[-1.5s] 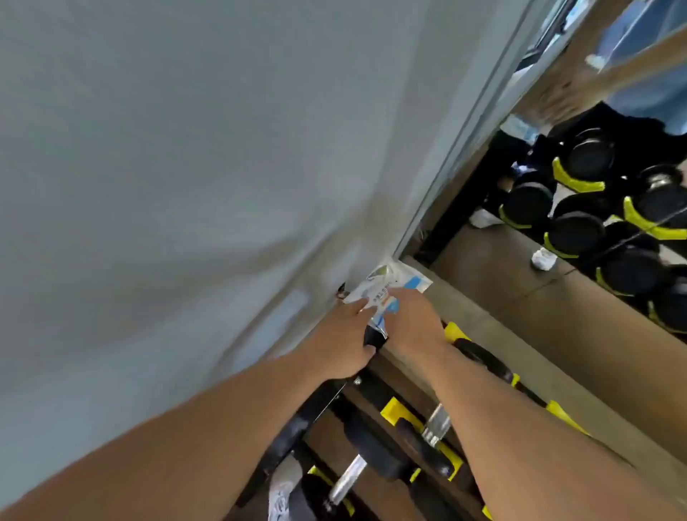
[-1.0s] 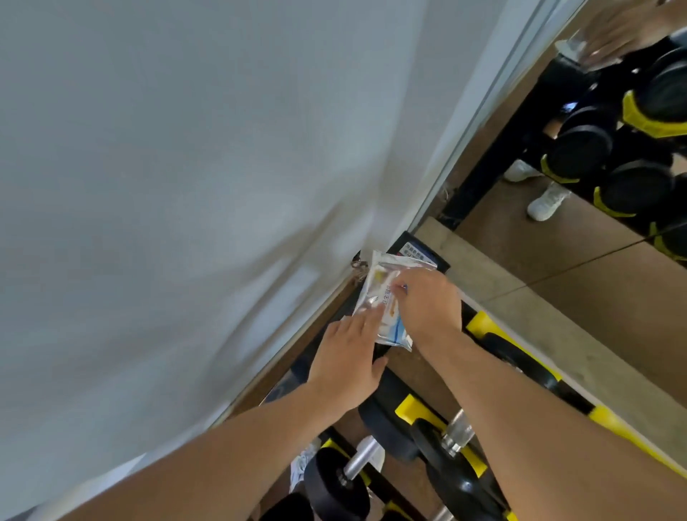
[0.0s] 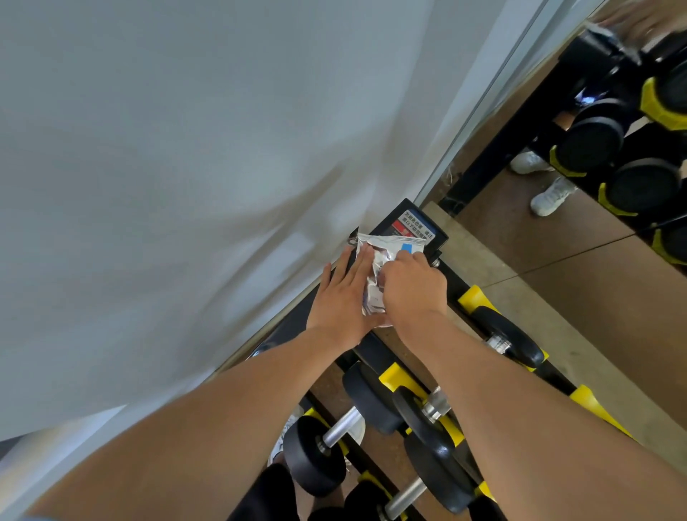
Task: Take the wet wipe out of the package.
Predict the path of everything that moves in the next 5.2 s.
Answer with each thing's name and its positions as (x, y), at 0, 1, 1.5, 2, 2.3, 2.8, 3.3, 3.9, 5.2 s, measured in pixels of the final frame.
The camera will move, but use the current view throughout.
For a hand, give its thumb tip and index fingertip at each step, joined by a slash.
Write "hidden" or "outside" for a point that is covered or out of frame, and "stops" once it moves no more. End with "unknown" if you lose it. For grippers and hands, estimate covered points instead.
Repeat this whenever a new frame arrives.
white and blue wet wipe package: (384, 269) (393, 280) (390, 279) (390, 272) (389, 270) (391, 275) (388, 273) (390, 281) (392, 272)
white wet wipe: hidden (418, 246) (425, 325) (420, 333) (417, 338) (412, 346) (406, 344) (397, 324) (398, 389)
white wet wipe: hidden hidden hidden hidden hidden hidden hidden (407, 250) (395, 316)
left hand: (396, 312)/(371, 246) (396, 311)/(371, 242) (397, 310)/(373, 242) (396, 310)/(371, 243) (398, 309)/(373, 243) (400, 310)/(374, 242) (397, 309)/(374, 244) (394, 311)/(376, 246) (410, 308)/(396, 298)
right hand: (386, 281)/(387, 264) (446, 240)/(438, 238) (385, 249)/(397, 261) (388, 279)/(396, 281) (388, 288)/(386, 279) (392, 276)/(391, 274) (387, 282)/(386, 286) (429, 253)/(422, 255) (393, 302)/(399, 313)

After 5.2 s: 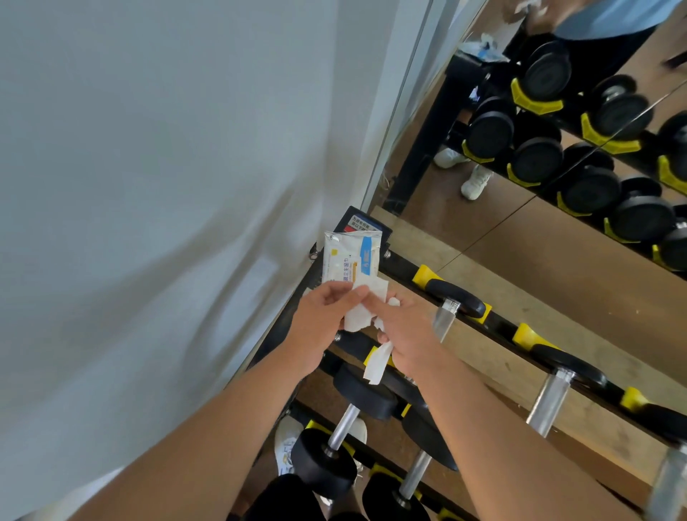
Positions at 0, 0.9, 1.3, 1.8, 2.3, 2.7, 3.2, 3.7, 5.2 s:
white and blue wet wipe package: (352, 261) (352, 261) (352, 261) (351, 270) (358, 282) (353, 287) (349, 289) (337, 272) (329, 287)
white wet wipe: (379, 360) (386, 370) (394, 360) (397, 301) (397, 285) (395, 293) (406, 299) (383, 300) (365, 311)
white wet wipe: (363, 301) (319, 299) (337, 301) (328, 273) (336, 287) (327, 287) hidden hidden hidden
white wet wipe: hidden (377, 303) (393, 324) (382, 240) (356, 241) (348, 263) (345, 268) hidden hidden
left hand: (371, 288)/(361, 287) (308, 295)/(314, 299) (326, 294)/(334, 295) (345, 271)/(333, 251) (355, 298)/(352, 288) (345, 284)/(344, 278) (341, 280)/(346, 269) (324, 275)/(332, 269) (327, 286)/(329, 276)
right hand: (358, 289)/(366, 299) (380, 290)/(380, 293) (387, 309)/(382, 287) (376, 247)/(380, 251) (360, 249)/(362, 243) (354, 276)/(358, 257) (358, 281)/(364, 289) (328, 258)/(347, 276) (334, 285)/(326, 283)

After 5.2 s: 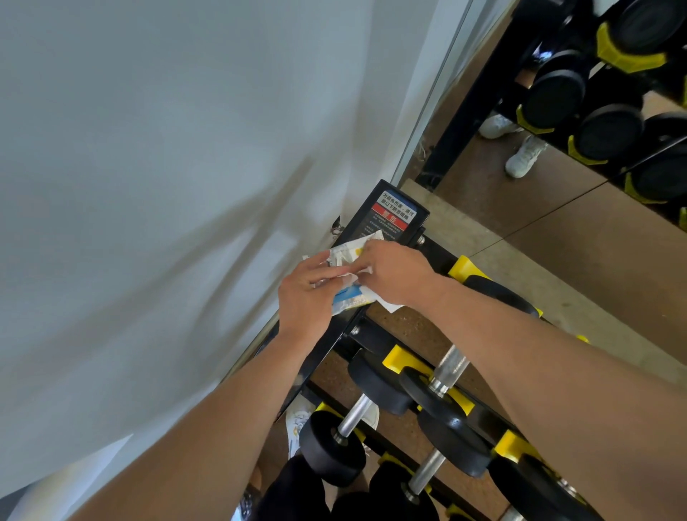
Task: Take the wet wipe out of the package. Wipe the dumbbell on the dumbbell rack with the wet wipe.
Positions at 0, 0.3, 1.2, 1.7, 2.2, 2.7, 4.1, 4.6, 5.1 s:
white and blue wet wipe package: (349, 275) (353, 276) (393, 231) (396, 229) (380, 233) stops
white wet wipe: (390, 305) (396, 304) (415, 302) (408, 324) (416, 324) (475, 420) outside (487, 405) (475, 322)
white wet wipe: hidden hidden (359, 231) (367, 268) (376, 310) (387, 358) hidden (421, 454) (417, 394)
left hand: (347, 275)/(350, 263) (354, 277)/(357, 265) (382, 227)/(380, 211) (386, 231)/(389, 222) (399, 251)/(409, 268) (386, 358)/(418, 343) outside (451, 397)/(455, 406) (469, 315)/(468, 321)
right hand: (355, 273)/(346, 269) (351, 264)/(354, 258) (417, 259)/(410, 241) (414, 290)/(410, 270) (439, 289)/(433, 273) (545, 365)/(495, 350) (579, 510)/(561, 503) (547, 414)/(544, 394) (518, 354)/(517, 349)

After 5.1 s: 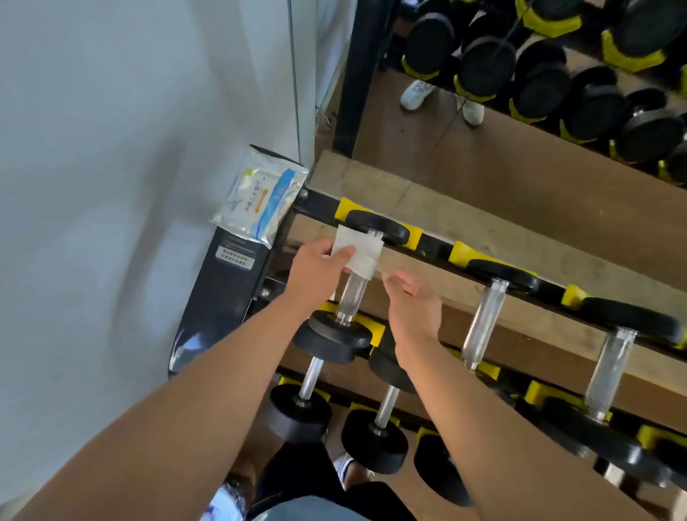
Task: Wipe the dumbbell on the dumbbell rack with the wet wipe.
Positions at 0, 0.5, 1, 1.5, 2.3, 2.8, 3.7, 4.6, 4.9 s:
white wet wipe: (357, 251) (365, 248) (349, 276) (339, 314) (335, 236) (345, 282) (340, 274) (334, 293) (347, 248)
white wet wipe: (315, 327) (312, 290) hidden hidden hidden hidden hidden hidden hidden
left hand: (350, 247)/(353, 253) (313, 268)/(317, 271) (283, 281)/(305, 278) (270, 301)/(300, 292) (278, 303)/(308, 295) (281, 300)/(312, 295) (281, 302)/(299, 292) (286, 297)/(307, 290) (285, 297)/(307, 288)
right hand: (397, 268)/(401, 265) (387, 239)/(373, 263) (365, 283)/(352, 264) (345, 309)/(345, 311) (354, 247)/(342, 242) (367, 263)/(361, 280) (354, 275)/(350, 271) (355, 318)/(338, 303) (367, 258)/(351, 246)

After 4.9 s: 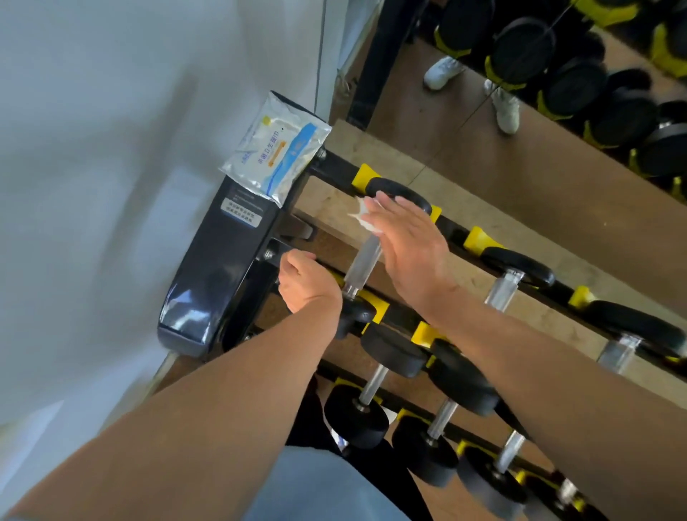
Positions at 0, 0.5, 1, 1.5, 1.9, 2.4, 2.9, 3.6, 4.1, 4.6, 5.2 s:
white wet wipe: (365, 216) (386, 287) (393, 222) (421, 251) (367, 281) (347, 257) (357, 285) (360, 290) (379, 222) (430, 363) (560, 470)
left hand: (291, 260)/(315, 254) (294, 256)/(316, 253) (295, 255)/(317, 254) (295, 255)/(318, 254) (295, 254)/(315, 253) (293, 257)/(320, 254) (293, 259)/(318, 255) (295, 258)/(319, 255) (298, 249)/(314, 251) (415, 331)/(414, 345) (589, 482)/(566, 462)
right hand: (384, 229)/(369, 214) (418, 278)/(398, 280) (393, 229)/(391, 221) (433, 259)/(421, 250) (373, 307)/(365, 304) (359, 289)/(332, 270) (374, 311)/(362, 289) (370, 292)/(365, 299) (395, 232)/(388, 214) (463, 347)/(440, 354) (586, 462)/(556, 428)

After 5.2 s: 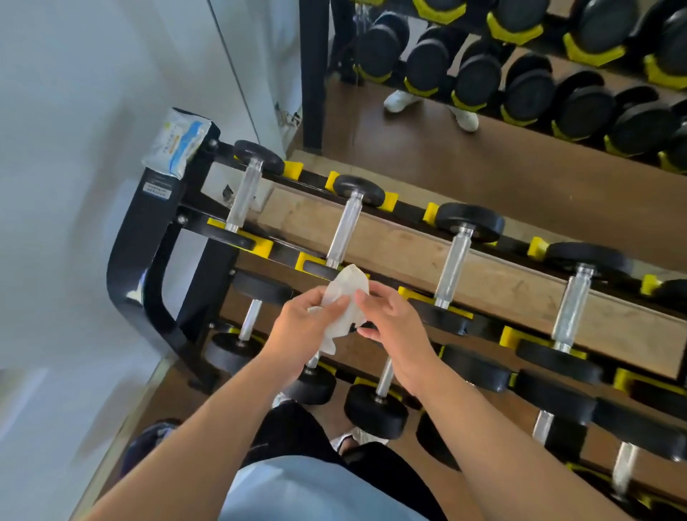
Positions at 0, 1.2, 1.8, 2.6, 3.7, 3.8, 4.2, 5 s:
white wet wipe: (345, 301) (318, 281) (313, 201) (316, 193) (332, 242) (333, 253) (356, 226) (347, 210)
white wet wipe: hidden (286, 307) (263, 288) (274, 265) hidden hidden (281, 270) (280, 266)
left hand: (349, 293)/(352, 296) (318, 265)/(330, 281) (261, 285)/(270, 272) (278, 250)/(302, 248) (288, 261)/(306, 255) (290, 262)/(308, 256) (288, 257)/(305, 256) (287, 256)/(302, 256)
right hand: (357, 287)/(358, 281) (317, 261)/(311, 269) (337, 207)/(315, 192) (331, 198)/(318, 194) (325, 258)/(329, 267) (332, 254)/(332, 273) (361, 227)/(359, 236) (362, 223)/(346, 207)

